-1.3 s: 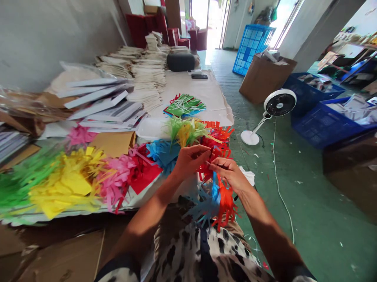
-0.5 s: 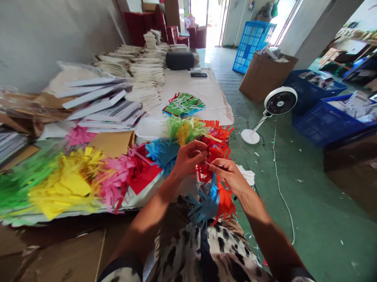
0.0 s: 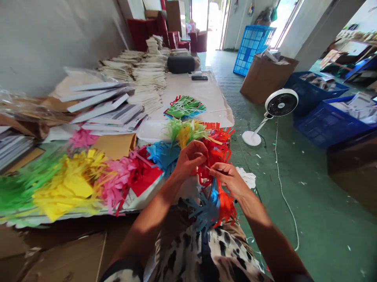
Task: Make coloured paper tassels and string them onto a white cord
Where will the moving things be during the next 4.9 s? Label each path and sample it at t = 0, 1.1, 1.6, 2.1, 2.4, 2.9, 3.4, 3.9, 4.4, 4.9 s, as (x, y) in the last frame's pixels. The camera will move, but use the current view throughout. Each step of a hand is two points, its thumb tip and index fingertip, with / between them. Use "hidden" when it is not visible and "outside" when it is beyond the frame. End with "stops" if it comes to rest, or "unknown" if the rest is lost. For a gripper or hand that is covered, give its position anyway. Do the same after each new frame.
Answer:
white cord strung with paper tassels: (217, 202) (219, 196) (218, 196) (218, 195) (218, 194) (217, 196) (221, 193) (220, 194) (217, 194) (217, 195)
red paper tassel: (205, 170) (209, 168) (208, 175) (208, 178) (208, 175) (207, 175) (209, 175) (209, 176) (206, 178) (205, 178)
left hand: (208, 157)/(204, 153) (210, 154)/(212, 150) (216, 163)/(214, 163) (215, 160)/(215, 159) (206, 162)/(205, 160) (190, 146)/(187, 143) (171, 137)/(169, 134) (190, 146)/(191, 127) (170, 141)/(174, 132) (194, 155)/(194, 158)
right hand: (208, 171)/(210, 175) (220, 162)/(218, 167) (215, 164)/(215, 170) (213, 163)/(215, 167) (226, 158)/(225, 162) (224, 158)/(223, 162) (230, 157)/(228, 161) (231, 157)/(230, 161) (227, 158)/(226, 162) (225, 160)/(225, 164)

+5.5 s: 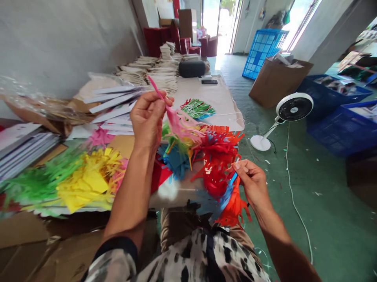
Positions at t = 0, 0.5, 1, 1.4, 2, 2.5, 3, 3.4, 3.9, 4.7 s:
pink paper tassel: (180, 124) (216, 177) (213, 178) (211, 176) (215, 178) (215, 182) (214, 186) (214, 185) (215, 186) (209, 187)
left hand: (173, 106)/(171, 102) (226, 162)/(224, 159) (224, 163)/(220, 163) (220, 156)/(217, 158) (222, 157)/(219, 159) (225, 167)/(217, 164) (226, 165)/(223, 164) (221, 158)/(219, 161) (220, 165)/(219, 173) (190, 162)/(195, 164)
right hand: (234, 165)/(232, 169) (229, 158)/(228, 160) (224, 160)/(224, 161) (224, 159)/(223, 166) (226, 159)/(225, 170) (223, 163)/(225, 159) (220, 166)/(221, 170) (219, 167)/(219, 170) (232, 160)/(231, 163) (235, 157)/(235, 159)

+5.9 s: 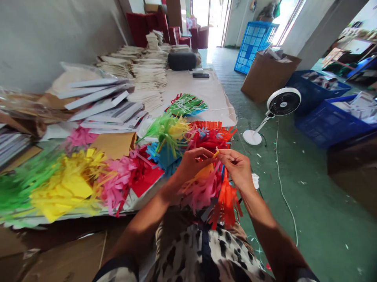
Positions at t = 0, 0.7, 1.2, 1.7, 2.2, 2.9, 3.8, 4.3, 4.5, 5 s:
white cord strung with paper tassels: (218, 194) (217, 193) (217, 195) (213, 196) (214, 196) (214, 194) (207, 182) (207, 185) (208, 186) (213, 185)
yellow paper tassel: (203, 171) (201, 174) (203, 173) (197, 177) (197, 176) (197, 179) (191, 175) (191, 178) (191, 180) (196, 177)
green paper tassel: hidden hidden hidden hidden hidden hidden (156, 131) (158, 128) (161, 128) (163, 126)
left hand: (217, 160)/(214, 159) (217, 160)/(214, 160) (213, 159)/(212, 160) (212, 157)/(210, 159) (212, 152)/(209, 154) (214, 152)/(210, 155) (171, 147)/(170, 150) (163, 140)/(165, 138) (168, 143)/(176, 141) (173, 136)/(175, 138)
right hand: (217, 155)/(216, 152) (216, 157)/(215, 160) (216, 156)/(215, 161) (214, 154)/(212, 158) (212, 154)/(214, 163) (212, 158)/(214, 165) (222, 146)/(223, 147) (220, 149)/(218, 151) (221, 150)/(219, 153) (227, 148)/(225, 152)

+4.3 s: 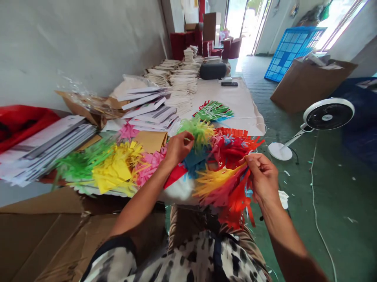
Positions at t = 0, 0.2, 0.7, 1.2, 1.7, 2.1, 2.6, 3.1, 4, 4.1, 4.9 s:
pink paper tassel: (220, 195) (221, 195) (226, 195) (224, 196) (223, 198) (221, 195) (227, 202) (227, 203) (226, 205) stops
yellow paper tassel: (214, 181) (214, 182) (219, 181) (217, 181) (215, 184) (216, 179) (223, 186) (222, 189) (222, 193) stops
green paper tassel: (188, 130) (191, 131) (193, 129) (192, 129) (190, 130) (203, 145) (217, 171) (213, 177) (213, 180) (213, 180) (211, 184)
left hand: (191, 141)/(192, 139) (195, 145)/(202, 144) (201, 139)/(202, 141) (202, 145)/(204, 149) (198, 149)/(197, 154) (222, 135)/(219, 132) (243, 160)/(239, 157) (240, 158)/(235, 158) (235, 155)/(229, 161) (233, 154)/(228, 160) (237, 160)/(229, 160)
right hand: (248, 157)/(245, 159) (249, 158)/(245, 161) (256, 157)/(252, 160) (254, 158)/(251, 162) (250, 160)/(247, 163) (250, 155)/(246, 157) (244, 158)/(242, 159) (240, 158)/(238, 161) (237, 158)/(237, 153) (235, 160)/(238, 148) (237, 161)/(239, 147)

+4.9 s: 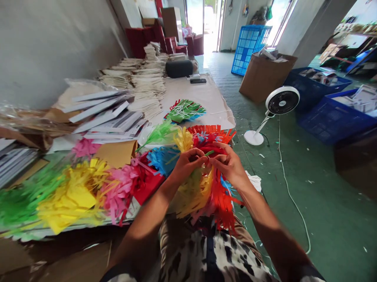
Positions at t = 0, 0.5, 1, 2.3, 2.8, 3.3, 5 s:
white cord strung with paper tassels: (211, 193) (211, 194) (210, 197) (214, 200) (210, 200) (210, 197) (208, 203)
yellow paper tassel: (200, 194) (200, 195) (199, 199) (190, 207) (200, 206) (201, 203) (201, 209)
green paper tassel: (188, 188) (188, 188) (184, 197) (193, 193) (195, 190) (197, 188) (194, 195)
left hand: (210, 158)/(203, 159) (208, 160)/(203, 159) (211, 165)/(209, 168) (224, 193)/(217, 191) (220, 164)/(219, 167) (211, 137)/(212, 141) (209, 152)/(213, 154)
right hand: (209, 159)/(211, 144) (207, 160)/(209, 146) (208, 162)/(208, 163) (228, 162)/(227, 165) (239, 180)/(238, 182) (232, 184)/(232, 183) (226, 191)/(224, 190)

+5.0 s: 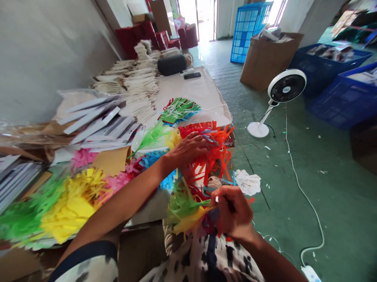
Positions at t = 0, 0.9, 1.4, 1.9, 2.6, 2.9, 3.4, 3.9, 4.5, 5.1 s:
white cord strung with paper tassels: (197, 213) (209, 192) (208, 193) (206, 196) (206, 196) (207, 195) (207, 195) (207, 195) (205, 196) (202, 195)
yellow paper tassel: (190, 220) (196, 186) (194, 190) (192, 194) (192, 195) (193, 198) (194, 200) (194, 200) (192, 201) (189, 196)
green paper tassel: (183, 205) (187, 179) (184, 186) (181, 190) (181, 193) (181, 193) (180, 196) (179, 196) (177, 199) (175, 196)
orange paper tassel: (213, 153) (202, 152) (202, 160) (196, 165) (196, 165) (194, 166) (196, 167) (196, 167) (197, 169) (197, 165)
left hand: (203, 153)/(208, 155) (207, 132)/(204, 132) (212, 153)/(210, 153) (206, 155)/(205, 156) (208, 153)/(205, 153) (201, 151)/(202, 154) (204, 151)/(203, 152) (203, 153)/(202, 154) (205, 151)/(202, 161) (197, 144)/(197, 151)
right hand: (217, 198)/(215, 197) (225, 149)/(225, 153) (214, 147)/(215, 150) (207, 151)/(210, 154) (206, 149)/(209, 154) (205, 149)/(209, 152) (204, 151)/(211, 143) (204, 153)/(210, 144) (203, 155)/(205, 154) (198, 157)/(201, 153)

